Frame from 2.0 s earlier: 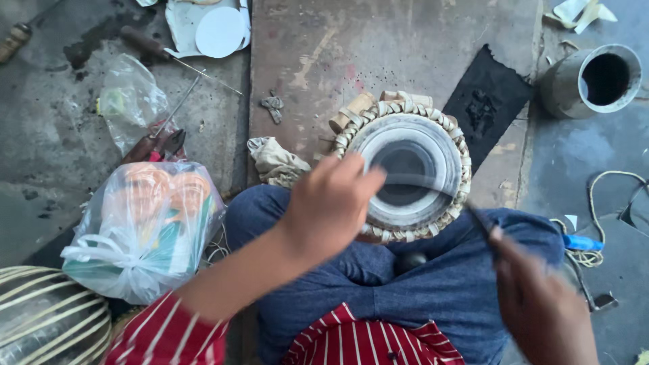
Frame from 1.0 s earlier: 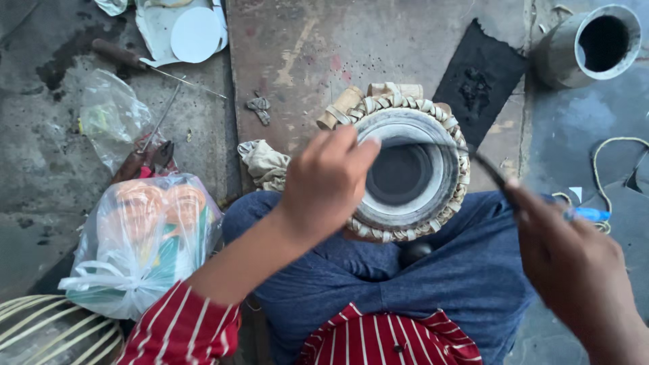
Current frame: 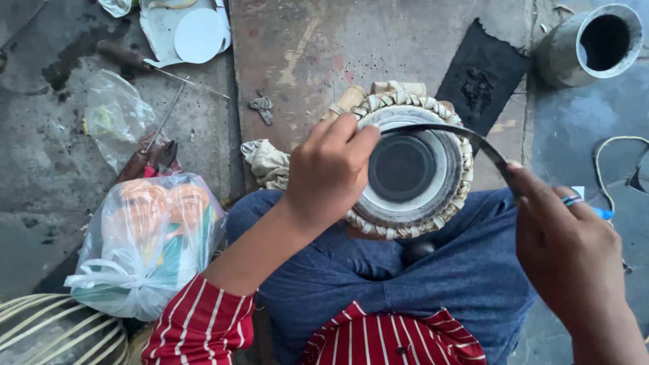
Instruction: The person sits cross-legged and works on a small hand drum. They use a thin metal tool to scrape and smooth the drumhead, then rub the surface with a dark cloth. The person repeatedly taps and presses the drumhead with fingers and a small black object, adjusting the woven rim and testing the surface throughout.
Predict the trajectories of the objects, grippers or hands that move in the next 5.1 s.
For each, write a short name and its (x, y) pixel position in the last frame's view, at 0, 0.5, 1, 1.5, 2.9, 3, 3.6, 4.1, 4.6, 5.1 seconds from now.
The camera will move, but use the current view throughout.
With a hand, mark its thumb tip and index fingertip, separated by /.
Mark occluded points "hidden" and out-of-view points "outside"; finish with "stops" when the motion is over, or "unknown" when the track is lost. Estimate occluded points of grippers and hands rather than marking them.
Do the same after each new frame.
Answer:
long thin curved metal scraper blade: (461, 132) (454, 135) (448, 142) (452, 141) (458, 174) (453, 132) (507, 173) (569, 159) (584, 213) (576, 214)
left hand: (357, 168)/(373, 148) (348, 170)/(361, 152) (339, 176)/(353, 160) (345, 180)/(354, 165) (352, 189)/(364, 179) (354, 161)/(360, 155) (378, 227)/(382, 222) (438, 257)/(432, 254) (463, 276)/(463, 269) (471, 271)/(470, 263)
right hand: (528, 219)/(523, 188) (522, 218)/(516, 186) (529, 217)/(517, 187) (537, 211)/(525, 184) (540, 227)/(527, 198) (544, 197)/(530, 173) (586, 233)/(592, 219) (453, 249)/(447, 249) (493, 260)/(493, 255) (547, 227)/(531, 223)

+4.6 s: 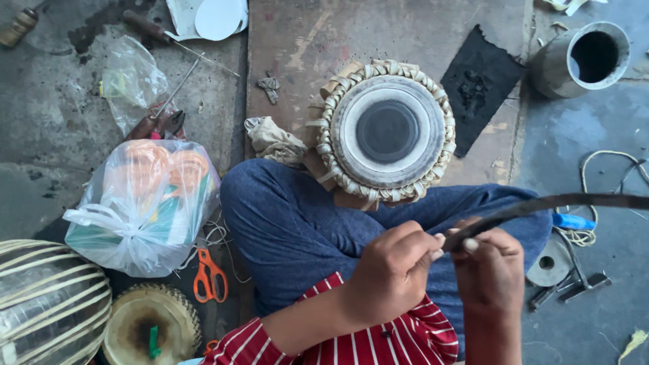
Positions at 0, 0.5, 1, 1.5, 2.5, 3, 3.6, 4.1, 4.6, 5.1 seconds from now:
small tabla drum with woven rim: (384, 133) (384, 133) (384, 133) (384, 133) (371, 168) (372, 143) (378, 134) (403, 95) (414, 80) (404, 97)
long thin curved metal scraper blade: (553, 201) (548, 207) (551, 179) (563, 194) (525, 177) (478, 142) hidden hidden hidden hidden
black cloth: (479, 87) (479, 87) (479, 87) (479, 87) (466, 95) (466, 104) (468, 101) hidden hidden hidden
left hand: (437, 252)/(437, 244) (445, 249)/(444, 240) (449, 241)/(447, 234) (466, 238)/(465, 231) (439, 215)/(440, 193) (446, 186)/(447, 172) (464, 249)/(466, 224) (373, 112)/(354, 60) (396, 87)/(378, 27) (377, 127)/(358, 77)
right hand: (470, 250)/(470, 245) (522, 222)/(508, 219) (488, 114)/(488, 95) (486, 86)/(490, 81) (494, 68)/(504, 51) (487, 115)/(485, 108) (473, 115)/(486, 122) (421, 156)/(444, 101) (516, 99)/(495, 49) (417, 147)/(422, 119)

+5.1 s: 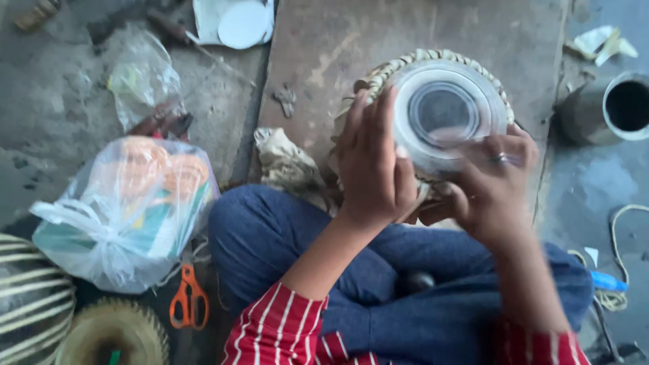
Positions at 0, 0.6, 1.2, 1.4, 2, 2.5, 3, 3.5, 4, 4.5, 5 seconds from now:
small tabla drum with woven rim: (431, 124) (430, 202) (431, 219) (434, 220) (428, 217) (429, 215) (426, 211) (430, 211) (425, 214) (426, 215) (430, 213)
left hand: (404, 150)/(390, 92) (437, 136)/(457, 114) (432, 143)/(452, 119) (432, 139)/(453, 116) (421, 136)/(443, 115) (425, 129)/(441, 113) (426, 124)/(437, 111) (423, 127)/(435, 110) (416, 130)/(428, 115) (418, 128)/(431, 115) (422, 131)/(435, 115)
right hand: (441, 179)/(448, 149) (489, 251)/(486, 199) (414, 292)/(435, 231) (415, 303)/(452, 230) (400, 280)/(443, 223) (392, 293)/(435, 224) (393, 265)/(434, 215) (393, 291)/(429, 222) (407, 272)/(446, 219) (399, 276)/(437, 224) (386, 287)/(421, 218)

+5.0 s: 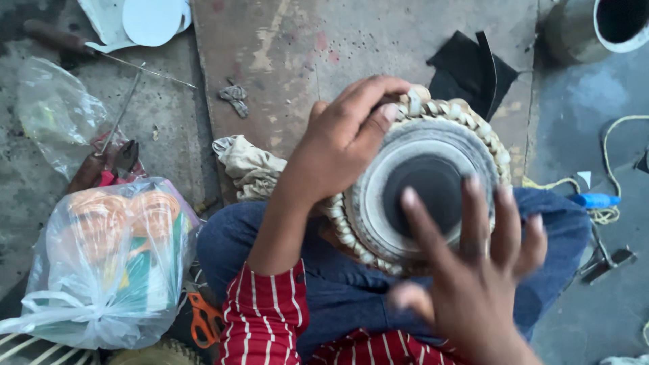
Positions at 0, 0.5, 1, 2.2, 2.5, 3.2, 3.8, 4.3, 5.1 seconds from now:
small tabla drum with woven rim: (419, 187) (415, 188) (416, 187) (394, 149) (402, 157) (413, 186) (416, 186) (427, 165) (407, 168)
left hand: (394, 111)/(405, 85) (386, 113)/(395, 89) (392, 106)/(395, 84) (431, 125)/(440, 59) (460, 152)/(465, 78) (479, 173)/(485, 83) (376, 103)/(402, 107) (360, 93)/(374, 80) (363, 103)/(387, 81)
right hand: (390, 294)/(411, 205) (410, 279)/(441, 199) (390, 317)/(410, 222) (483, 117)/(454, 66) (457, 97)/(424, 65) (491, 105)/(440, 85) (316, 321)/(297, 218) (320, 275)/(311, 175) (391, 158)/(419, 89)

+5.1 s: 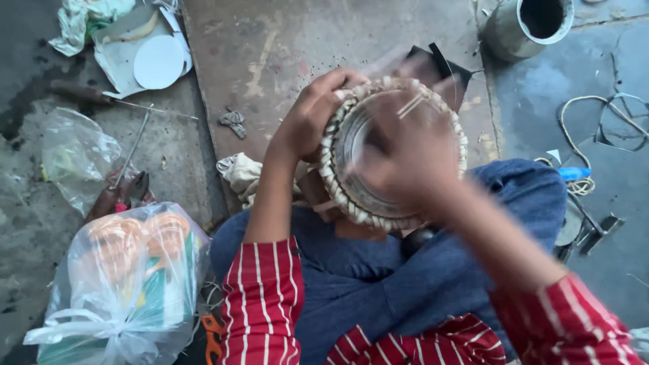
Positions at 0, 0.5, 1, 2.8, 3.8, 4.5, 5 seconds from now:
small tabla drum with woven rim: (390, 157) (386, 155) (395, 156) (389, 155) (386, 151) (347, 126) (358, 106)
left hand: (343, 106)/(361, 88) (330, 95)/(342, 76) (339, 97)/(347, 94) (341, 93)/(362, 75) (348, 88)/(361, 60) (327, 35)/(345, 37) unknown
right hand: (377, 157)/(391, 96) (380, 122)/(406, 42) (420, 76)/(456, 15) outside (349, 128)/(359, 57) (349, 85)/(407, 11) (382, 22)/outside

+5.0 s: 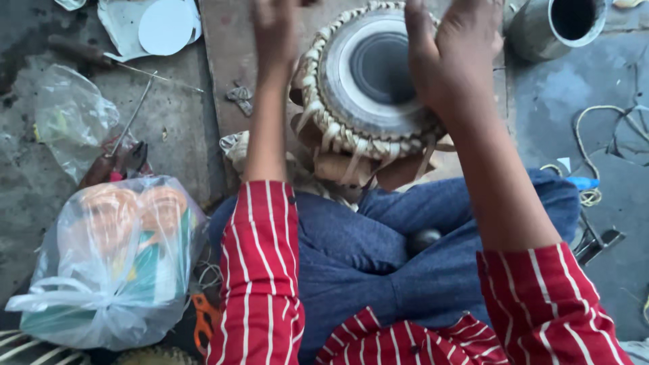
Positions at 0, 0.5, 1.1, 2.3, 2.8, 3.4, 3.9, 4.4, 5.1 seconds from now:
small tabla drum with woven rim: (377, 91) (387, 78) (411, 135) (414, 162) (410, 180) (419, 179) (415, 174) (408, 174) (408, 167)
right hand: (414, 1)/outside outside (400, 73)/outside (506, 47)/(488, 17) (474, 103)/(450, 115) (479, 101)/(459, 114) (474, 96)/(454, 111) (468, 100)/(449, 109) (465, 92)/(445, 99)

